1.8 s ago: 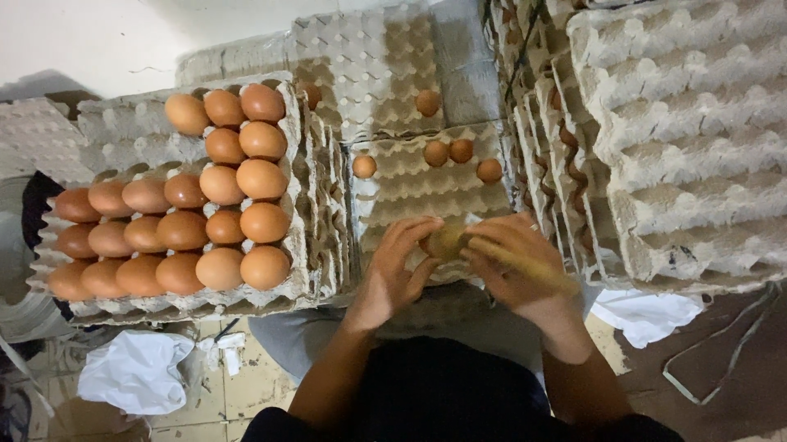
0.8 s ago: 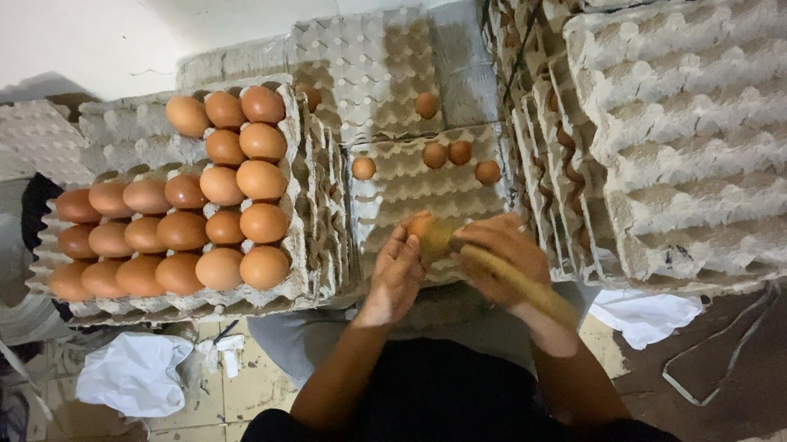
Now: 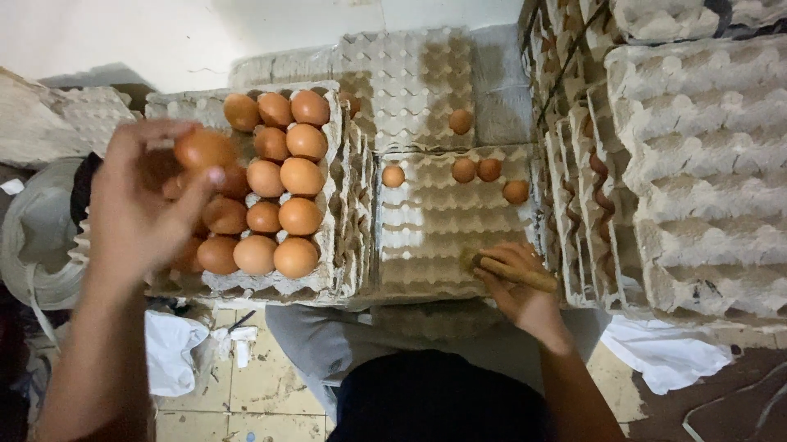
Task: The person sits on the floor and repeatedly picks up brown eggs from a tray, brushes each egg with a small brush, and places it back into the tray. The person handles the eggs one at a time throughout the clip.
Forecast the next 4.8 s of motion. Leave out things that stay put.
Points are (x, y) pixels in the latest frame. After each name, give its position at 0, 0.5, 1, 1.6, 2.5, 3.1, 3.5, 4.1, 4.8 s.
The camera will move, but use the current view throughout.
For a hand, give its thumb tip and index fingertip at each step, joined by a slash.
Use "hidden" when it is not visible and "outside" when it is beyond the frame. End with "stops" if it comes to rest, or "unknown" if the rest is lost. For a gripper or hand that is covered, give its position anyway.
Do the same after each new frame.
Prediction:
wooden-handled brush: (508, 271) (513, 273) (505, 278) (514, 292) (504, 275) (565, 284) (547, 298) (545, 260) (528, 289)
dark brown egg: (204, 150) (212, 108) (222, 114) stops
pale brown egg: (464, 169) (464, 169) (464, 169) (475, 166) (450, 228) (453, 235) (460, 246) (455, 243) (453, 250)
left hand: (214, 170)/(185, 131) (216, 123)/(204, 95) (242, 213)/(238, 183) (471, 183)/(467, 147) (437, 223)/(449, 208) (467, 258)/(449, 221) (469, 262)/(459, 231) (461, 257)/(463, 225) (434, 245)/(455, 227)
right hand: (480, 271)/(480, 259) (487, 274)/(487, 264) (495, 283)/(485, 264) (504, 274)/(493, 255) (500, 269)/(486, 258) (510, 261)/(520, 246) (496, 268)/(492, 252) (492, 254)/(504, 248) (480, 279)/(482, 265)

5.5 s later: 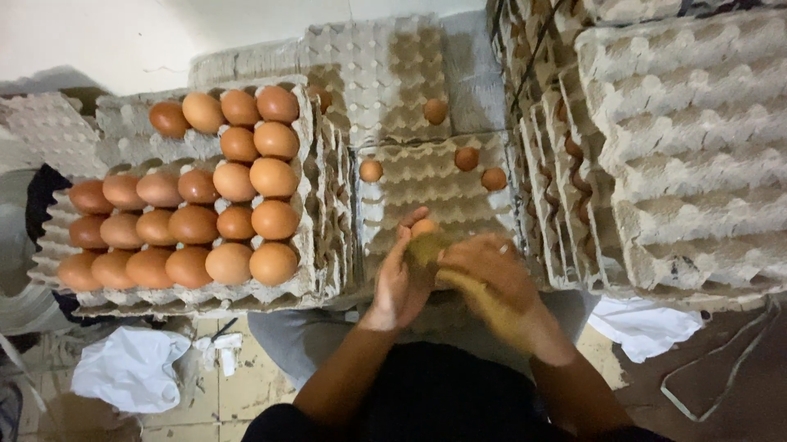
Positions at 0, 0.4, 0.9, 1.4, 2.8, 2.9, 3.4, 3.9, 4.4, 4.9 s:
wooden-handled brush: (473, 290) (485, 283) (498, 270) (542, 267) (522, 276) (531, 263) (531, 266) (512, 262) (498, 246) (486, 253)
pale brown egg: (424, 233) (426, 233) (427, 238) (441, 243) (430, 235) (429, 233) (424, 232) (425, 237) (186, 329) (93, 120)
left hand: (408, 232)/(426, 212) (415, 234)/(433, 216) (412, 237)/(438, 225) (444, 260)/(439, 225) (421, 243)/(420, 217) (423, 242)/(423, 217) (411, 235)/(419, 215) (415, 243)/(426, 220) (189, 371)/(155, 300) (105, 133)/(70, 103)
right hand: (443, 275)/(439, 263) (458, 269)/(455, 259) (465, 251)/(467, 244) (475, 269)/(484, 256) (459, 275)/(466, 257) (468, 253)/(479, 242) (469, 253)/(479, 245) (466, 248)/(475, 235) (471, 252)/(473, 239) (464, 258)/(463, 248)

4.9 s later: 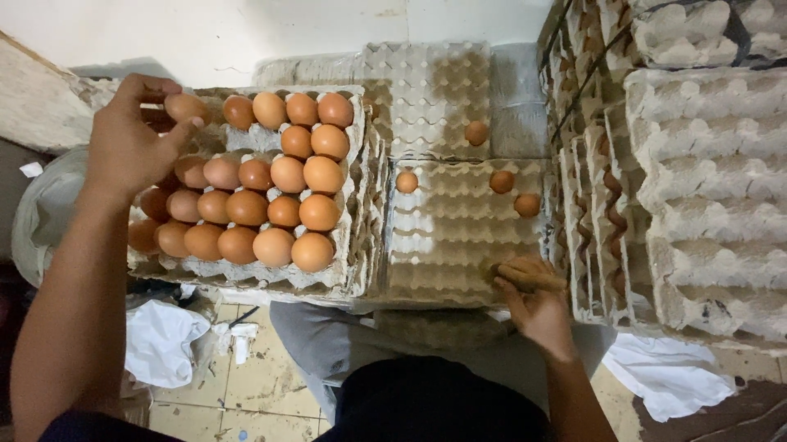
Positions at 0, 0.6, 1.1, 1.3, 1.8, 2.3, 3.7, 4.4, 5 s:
wooden-handled brush: (524, 277) (520, 283) (511, 289) (503, 292) (516, 297) (513, 297) (565, 296) (552, 282) (519, 300)
pale brown egg: (187, 108) (212, 108) (224, 109) stops
orange-brown egg: (406, 182) (406, 182) (406, 182) (406, 182) (407, 177) (451, 201) (486, 251) (472, 246) (474, 241)
left hand: (195, 121)/(173, 92) (206, 121)/(204, 93) (403, 387)/(413, 361) (482, 285)/(485, 274) (433, 197)/(407, 171) (439, 186)/(444, 193) (485, 269)/(484, 237) (455, 252)/(472, 236) (453, 237)/(474, 228)
right hand: (501, 280)/(501, 269) (503, 284)/(501, 279) (503, 287)/(496, 277) (498, 288)/(491, 284) (501, 289)/(494, 281) (502, 292)/(496, 289) (518, 280)/(518, 271) (508, 265)/(506, 252) (485, 285)/(481, 274)

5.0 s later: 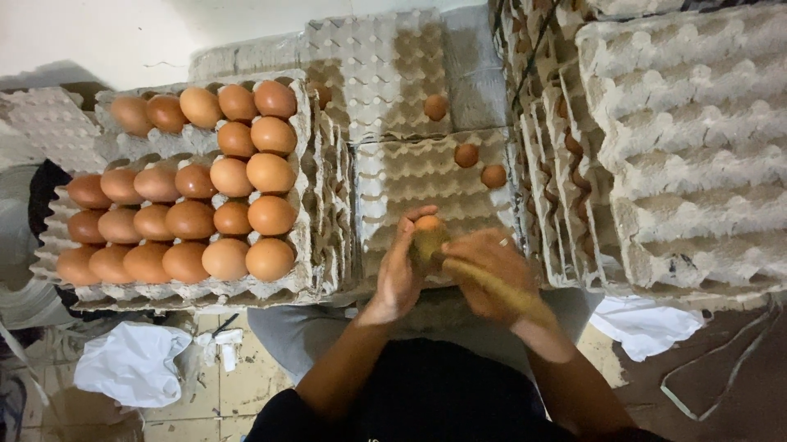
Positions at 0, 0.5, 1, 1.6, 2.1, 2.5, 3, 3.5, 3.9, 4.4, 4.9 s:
wooden-handled brush: (482, 280) (499, 260) (486, 277) (527, 253) (517, 271) (501, 249) (547, 249) (523, 254) (515, 262) (529, 280) (493, 253)
orange-brown egg: (428, 228) (431, 227) (429, 228) (435, 240) (440, 240) (435, 241) (429, 236) (423, 231) (429, 233) (424, 232) (420, 299)
left hand: (410, 224)/(431, 212) (415, 227)/(437, 211) (415, 229)/(433, 214) (421, 235)/(443, 229) (441, 253)/(441, 223) (440, 256)/(440, 222) (432, 253)/(423, 212) (419, 241)/(422, 215) (416, 235)/(432, 223) (410, 234)/(426, 220) (426, 308)/(435, 271)
right hand: (448, 269)/(443, 258) (463, 243)/(466, 239) (452, 266)/(445, 256) (474, 239)/(480, 228) (465, 267)/(464, 258) (468, 249)/(468, 242) (483, 248)/(489, 240) (468, 246)/(477, 238) (473, 251)/(478, 237) (472, 264)/(470, 251) (468, 246)/(473, 237)

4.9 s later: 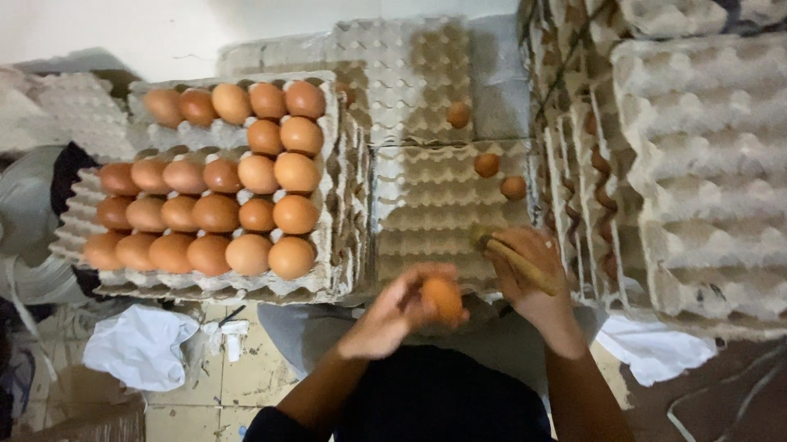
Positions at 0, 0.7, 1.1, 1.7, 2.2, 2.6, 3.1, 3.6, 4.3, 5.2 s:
wooden-handled brush: (514, 259) (490, 263) (497, 263) (492, 268) (487, 272) (493, 275) (498, 276) (494, 273) (492, 270) (528, 293)
orange-brown egg: (440, 300) (85, 96) (129, 101) (128, 105) (137, 102) stops
brown egg: (513, 188) (513, 188) (513, 188) (513, 188) (513, 188) (515, 174) (507, 180) (445, 204) (447, 228) (458, 241)
left hand: (446, 309)/(455, 273) (111, 109)/(65, 79) (141, 120)/(130, 86) (131, 124)/(122, 89) (390, 398)/(403, 368) (522, 205)/(527, 178) (497, 162)/(499, 161) (464, 223)/(440, 189) (461, 247)/(442, 210) (464, 250)/(463, 224)
right hand: (489, 250)/(494, 242) (479, 266)/(472, 256) (496, 273)/(483, 256) (487, 273)/(478, 257) (489, 281)/(472, 262) (486, 273)/(476, 259) (491, 271)/(482, 264) (487, 271)/(481, 265) (485, 271)/(476, 258) (481, 277)/(482, 262)

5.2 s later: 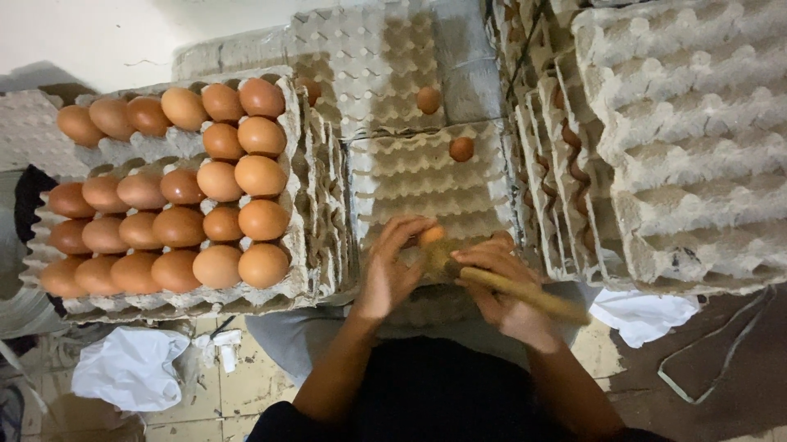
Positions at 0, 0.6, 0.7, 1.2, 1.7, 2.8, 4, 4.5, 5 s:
wooden-handled brush: (504, 285) (491, 284) (488, 282) (503, 264) (481, 283) (483, 288) (514, 256) (502, 266) (536, 276)
left hand: (438, 246)/(434, 221) (407, 234)/(427, 217) (406, 232)/(425, 217) (408, 229)/(425, 210) (405, 231)/(426, 214) (404, 225)/(426, 212) (439, 258)/(433, 225) (432, 259)/(425, 224) (431, 258)/(422, 223)
right hand: (457, 273)/(456, 259) (446, 269)/(444, 257) (448, 268)/(443, 258) (466, 245)/(460, 232) (439, 271)/(436, 257) (455, 279)/(447, 249) (470, 246)/(472, 239) (468, 254)/(465, 240) (476, 259)/(469, 249)

